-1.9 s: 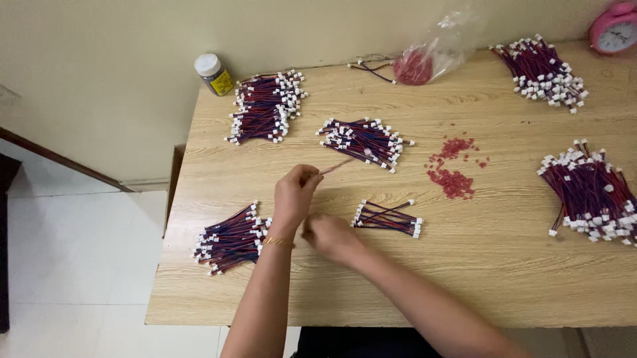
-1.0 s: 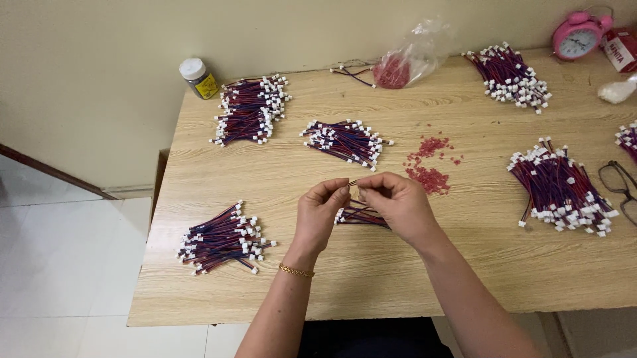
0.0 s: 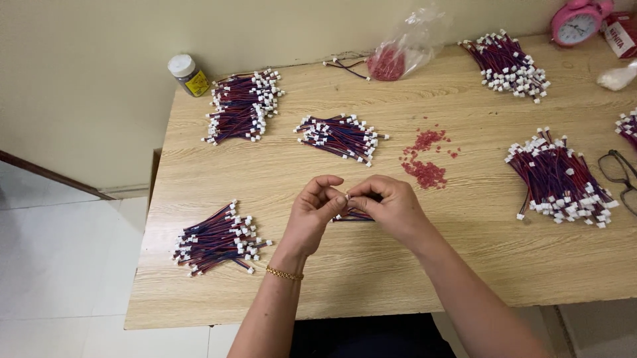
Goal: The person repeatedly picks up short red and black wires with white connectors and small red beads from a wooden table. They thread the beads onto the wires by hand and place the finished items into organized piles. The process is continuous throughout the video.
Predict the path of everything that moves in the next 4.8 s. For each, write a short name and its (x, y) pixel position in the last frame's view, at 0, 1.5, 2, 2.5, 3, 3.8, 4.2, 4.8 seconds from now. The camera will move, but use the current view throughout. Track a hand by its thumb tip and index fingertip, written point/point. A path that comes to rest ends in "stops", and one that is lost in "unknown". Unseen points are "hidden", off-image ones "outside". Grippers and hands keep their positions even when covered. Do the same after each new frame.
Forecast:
short red and black wire with white connectors: (354, 198) (348, 213) (348, 213) (348, 213) (348, 213) hidden hidden hidden
short red and black wire with white connectors: hidden hidden (341, 142) (342, 171) (348, 177) (358, 181) (369, 184) (366, 184)
left hand: (345, 198)/(340, 181) (324, 130)/(330, 123) (324, 138)/(323, 133) (324, 184)/(325, 180) (328, 194)/(328, 189) (332, 195)/(333, 190) (339, 197)/(339, 193) (338, 201)/(337, 199)
right hand: (348, 201)/(350, 195) (371, 209)/(363, 200) (408, 182)/(400, 172) (394, 180)/(396, 175) (404, 178)/(405, 172) (385, 186)/(388, 178) (362, 196)/(361, 193) (361, 196)/(361, 190)

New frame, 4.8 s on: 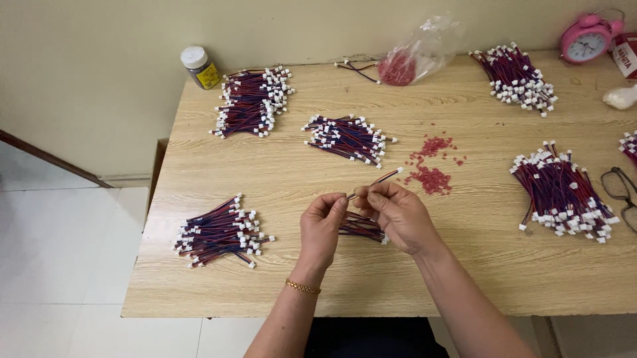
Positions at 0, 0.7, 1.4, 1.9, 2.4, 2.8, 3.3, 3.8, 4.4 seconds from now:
short red and black wire with white connectors: (372, 184) (376, 195) (359, 213) (356, 223) (359, 198) stops
short red and black wire with white connectors: hidden hidden hidden hidden hidden hidden (335, 151) (349, 175) (387, 196)
left hand: (344, 199)/(343, 197) (341, 201)/(342, 194) (348, 211)/(343, 197) (349, 227)/(347, 209) (338, 202)/(337, 196) (309, 153)/(305, 143) (308, 150)/(306, 144) (327, 181)/(324, 176) (340, 203)/(338, 188)
right hand: (368, 195)/(368, 189) (358, 205)/(358, 198) (351, 218)/(355, 211) (354, 230)/(351, 225) (396, 180)/(399, 170) (394, 181)/(397, 178) (397, 177)/(402, 178) (376, 181)/(370, 178) (356, 212)/(350, 205)

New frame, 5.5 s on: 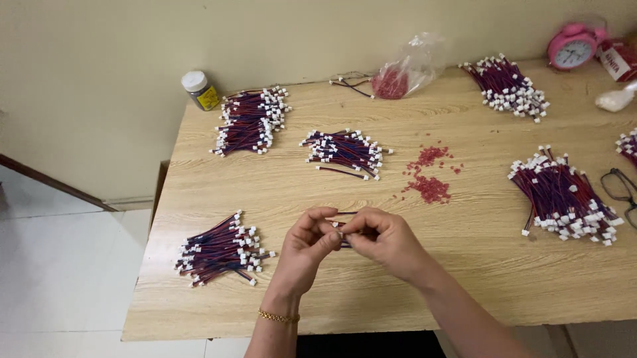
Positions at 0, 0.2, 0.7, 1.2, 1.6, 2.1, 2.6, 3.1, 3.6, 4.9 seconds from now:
short red and black wire with white connectors: (341, 171) (341, 171) (343, 169) (339, 178) (346, 186) (355, 206) (359, 214) (356, 222) (351, 225) hidden
left hand: (341, 235)/(335, 211) (339, 226)/(339, 209) (322, 172)/(321, 162) (314, 178)/(315, 174) (320, 196)/(317, 190) (339, 208)/(340, 202) (346, 214)/(336, 197) (347, 221)/(339, 203) (343, 224)/(335, 203) (334, 156)/(338, 148)
right hand: (346, 240)/(343, 234) (344, 227)/(336, 222) (391, 202)/(397, 193) (393, 191)/(395, 192) (360, 205)/(360, 192) (358, 209)/(358, 203) (360, 217)/(355, 209) (348, 229)/(350, 222) (347, 229)/(344, 221) (406, 205)/(407, 197)

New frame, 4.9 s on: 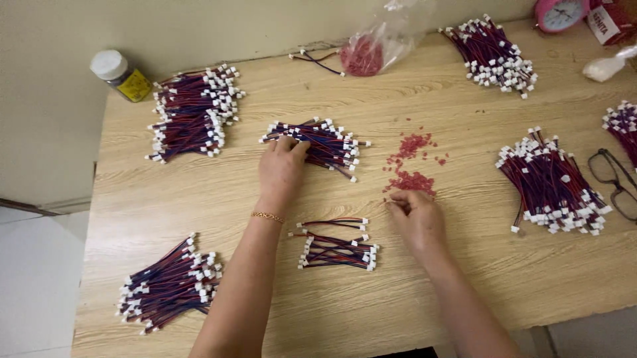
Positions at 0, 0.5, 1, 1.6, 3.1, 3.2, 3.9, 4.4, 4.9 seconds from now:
short red and black wire with white connectors: (328, 164) (325, 182) (333, 188) (331, 190) (338, 241) (334, 244) (323, 226) (337, 223) hidden
short red and black wire with white connectors: hidden hidden hidden hidden hidden hidden hidden (307, 171) (317, 199)
left hand: (304, 155)/(307, 145) (295, 167)/(295, 164) (303, 189)/(301, 177) (306, 207)/(305, 201) (323, 250)/(318, 231) (322, 251)/(317, 228) (294, 167)/(297, 160) (298, 172)/(298, 168) (290, 210)/(294, 212)
right hand: (391, 211)/(392, 201) (388, 205)/(391, 201) (382, 225)/(382, 213) (359, 238)/(360, 224) (328, 269)/(328, 262) (335, 267)/(328, 259) (326, 228)/(319, 222) (383, 197)/(384, 194) (356, 234)/(356, 223)

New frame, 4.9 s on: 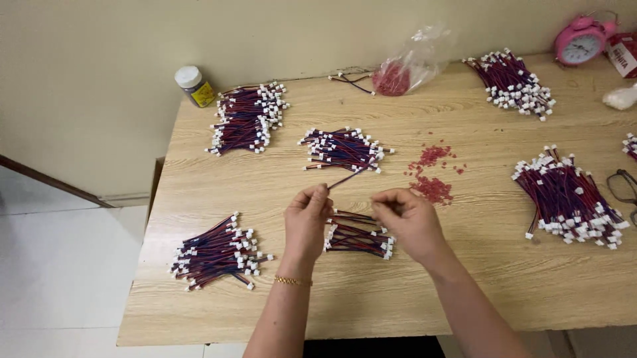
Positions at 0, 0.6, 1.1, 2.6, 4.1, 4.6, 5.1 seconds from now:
short red and black wire with white connectors: (343, 180) (369, 213) (353, 221) hidden hidden hidden hidden
short red and black wire with white connectors: hidden hidden hidden (336, 166) (340, 180) (346, 191) (353, 209)
left hand: (321, 186)/(324, 190) (341, 216)/(338, 204) (340, 219)/(337, 202) (323, 171)/(319, 167) (326, 180)/(330, 180) (333, 196)/(330, 186) (344, 209)/(334, 192)
right hand: (374, 209)/(375, 201) (353, 219)/(353, 216) (347, 227)/(345, 224) (409, 191)/(410, 184) (398, 191)/(397, 188) (358, 207)/(360, 195) (353, 215)/(349, 212)

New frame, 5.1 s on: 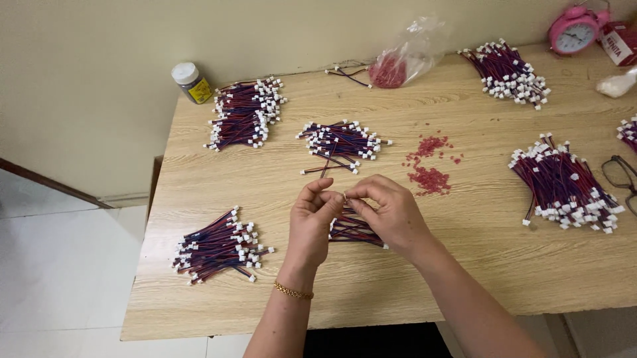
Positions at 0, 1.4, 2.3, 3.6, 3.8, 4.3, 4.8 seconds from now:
short red and black wire with white connectors: hidden hidden hidden (337, 184) (339, 184) (350, 189) (349, 195)
left hand: (341, 197)/(331, 181) (340, 209)/(334, 189) (342, 142)/(336, 137) (317, 194)/(318, 189) (319, 197)/(319, 193) (322, 195)/(324, 189) (336, 198)/(337, 189)
right hand: (350, 202)/(346, 198) (343, 212)/(341, 203) (402, 191)/(402, 182) (390, 181)/(391, 177) (383, 185)/(387, 181) (382, 186)/(384, 182) (354, 202)/(351, 190)

